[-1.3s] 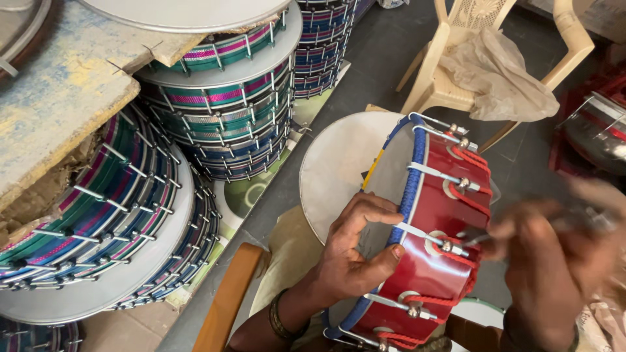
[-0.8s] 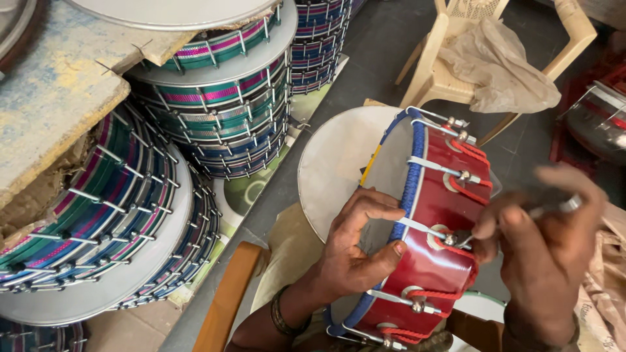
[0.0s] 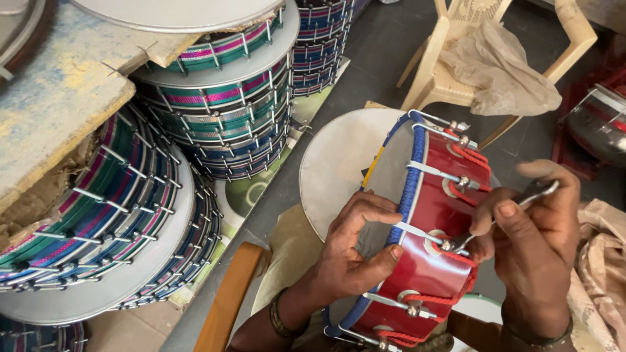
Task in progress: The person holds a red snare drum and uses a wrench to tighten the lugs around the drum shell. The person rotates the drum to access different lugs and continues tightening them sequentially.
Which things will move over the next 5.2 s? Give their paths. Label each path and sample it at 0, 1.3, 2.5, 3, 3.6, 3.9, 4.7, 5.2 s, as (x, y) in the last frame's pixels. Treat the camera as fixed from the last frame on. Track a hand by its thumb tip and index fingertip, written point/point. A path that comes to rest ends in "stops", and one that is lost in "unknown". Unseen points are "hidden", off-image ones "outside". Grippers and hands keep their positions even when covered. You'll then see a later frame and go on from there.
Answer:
red drum with blue rim and red cords: (416, 233) (379, 230) (421, 231) (414, 183) (419, 182) (426, 175) (443, 184) (440, 180)
metal wrench: (509, 209) (519, 200) hidden (485, 179) (487, 161) (528, 155) (602, 245) (568, 256)
left hand: (396, 249)/(396, 220) (325, 215)/(343, 163) (415, 215)/(447, 168) (372, 207)/(397, 155) (399, 188)/(412, 161) (397, 190)/(411, 163) (418, 204)/(435, 177) (408, 203)/(423, 180)
right hand: (509, 209)/(528, 176) (524, 187)/(556, 171) (442, 223)/(429, 213) (470, 173)/(483, 165) (475, 157)/(475, 151) (540, 148)/(555, 137) (585, 244)/(580, 240) (600, 267)/(584, 258)

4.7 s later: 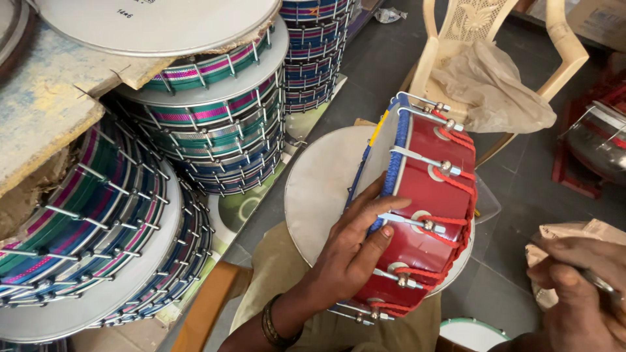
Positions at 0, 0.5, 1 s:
red drum with blue rim and red cords: (411, 207) (409, 202) (398, 193)
metal wrench: (581, 271) (551, 281) (539, 283)
left hand: (386, 227)/(404, 200) (377, 226)/(393, 202) (362, 223)/(378, 199)
right hand: (563, 270)/(560, 265) (583, 293)/(568, 283) (580, 297)/(549, 281)

